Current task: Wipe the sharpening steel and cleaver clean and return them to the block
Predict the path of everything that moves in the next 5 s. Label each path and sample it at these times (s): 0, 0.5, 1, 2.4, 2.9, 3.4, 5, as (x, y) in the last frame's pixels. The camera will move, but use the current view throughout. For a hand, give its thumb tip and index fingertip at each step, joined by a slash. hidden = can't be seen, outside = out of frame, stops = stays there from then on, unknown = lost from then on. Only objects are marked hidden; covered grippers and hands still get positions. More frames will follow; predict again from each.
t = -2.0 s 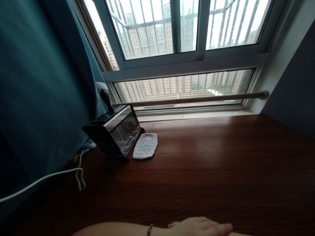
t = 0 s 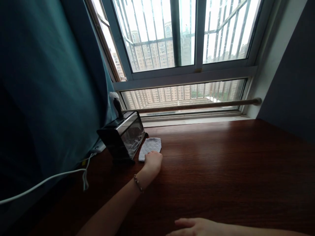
white and black cleaning cloth: (151, 147) (158, 149) (190, 165) (223, 192) (223, 192) (223, 192) (227, 187)
black knife block: (124, 138) (124, 138) (124, 138) (142, 137) (168, 138) (180, 138) (181, 135)
left hand: (158, 157)/(158, 158) (167, 159)/(168, 162) (193, 192)/(198, 187) (129, 125)/(133, 126) (150, 123)/(159, 125) (173, 114)/(172, 115) unknown

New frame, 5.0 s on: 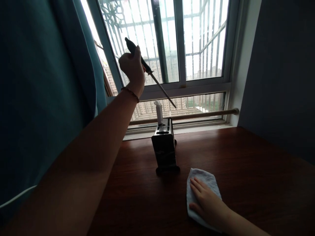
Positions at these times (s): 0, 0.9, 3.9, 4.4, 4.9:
white and black cleaning cloth: (203, 193) (212, 173) (199, 178) (201, 174) (195, 184)
black-handled sharpening steel: hidden (206, 165) (195, 164) (193, 162) (205, 170)
right hand: (192, 207)/(189, 183) (215, 163)/(208, 161) (209, 168)/(204, 168) (208, 172)/(207, 165) (198, 179)/(197, 178)

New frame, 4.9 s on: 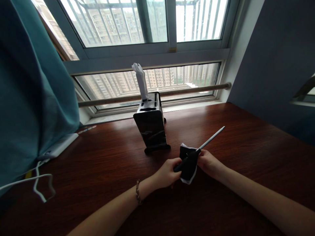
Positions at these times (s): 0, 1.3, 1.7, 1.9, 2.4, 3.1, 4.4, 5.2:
white and black cleaning cloth: (188, 164) (202, 148) (207, 155) (211, 152) (227, 139) (230, 138) (229, 141) (225, 141)
black-handled sharpening steel: (200, 149) (196, 155) (200, 159) (202, 157) (204, 155) (200, 154) (199, 159) (197, 159)
left hand: (187, 173)/(186, 170) (187, 175)/(186, 171) (189, 177)/(188, 174) (188, 178)/(190, 173) (185, 179)/(187, 177) (177, 171)/(182, 169) (179, 182)/(184, 178) (180, 180)/(184, 177)
right hand: (191, 158)/(189, 156) (204, 140)/(200, 143) (204, 141)/(210, 152) (208, 137)/(214, 148) (229, 122)/(232, 134) (232, 123)/(235, 133) (224, 125)/(231, 134) (233, 128)/(231, 138)

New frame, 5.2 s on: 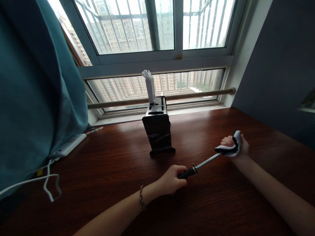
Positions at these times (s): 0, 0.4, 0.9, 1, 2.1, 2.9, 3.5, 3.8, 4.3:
white and black cleaning cloth: (231, 146) (220, 147) (204, 148) (203, 149) (242, 137) (223, 143) (212, 155) (221, 159) (221, 159)
black-handled sharpening steel: (203, 163) (200, 150) (201, 151) (201, 152) (210, 161) (191, 146) (193, 146) (201, 147) hidden
left hand: (186, 183)/(190, 180) (185, 177)/(186, 172) (188, 177)/(187, 171) (188, 177)/(188, 171) (192, 185)/(194, 181) (185, 170)/(183, 167) (187, 170)/(185, 166) (194, 180)/(194, 171) (145, 155)/(149, 134)

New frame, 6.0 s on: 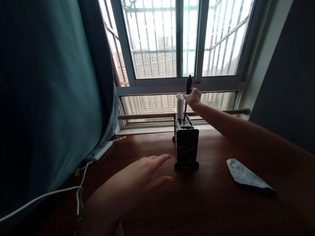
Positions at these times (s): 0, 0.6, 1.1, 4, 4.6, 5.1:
cleaver with white-wrapped handle: (180, 107) (180, 107) (180, 107) (218, 118) (213, 151) (213, 169)
left hand: (170, 178)/(172, 157) (172, 180)/(174, 158) (172, 174)/(171, 156) (213, 104)/(203, 110) (217, 150)/(211, 146) (179, 171)/(212, 181)

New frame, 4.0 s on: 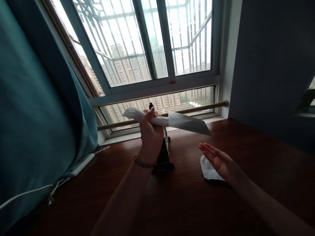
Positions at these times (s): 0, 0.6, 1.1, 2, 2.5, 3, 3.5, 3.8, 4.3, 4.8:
white and black cleaning cloth: (210, 169) (210, 169) (210, 169) (211, 169) (225, 169) (214, 146) (207, 165) (208, 165) (189, 177) (188, 177)
cleaver with white-wrapped handle: (171, 121) (181, 151) (181, 170) (180, 171) (182, 174) (185, 185) (184, 185) (184, 185) (178, 185) (178, 185)
left hand: (156, 110)/(149, 116) (169, 153)/(165, 150) (131, 181)/(172, 184) (173, 187)/(168, 191) (173, 191)/(167, 193) (173, 199)/(167, 197) stops
right hand: (214, 150)/(206, 145) (215, 154)/(217, 150) (214, 155)/(220, 151) (209, 160)/(215, 165) (226, 167)/(230, 166) (219, 154)/(218, 151) (207, 166)/(215, 155) (211, 161)/(214, 154) (196, 173)/(194, 165) (192, 183)/(188, 173)

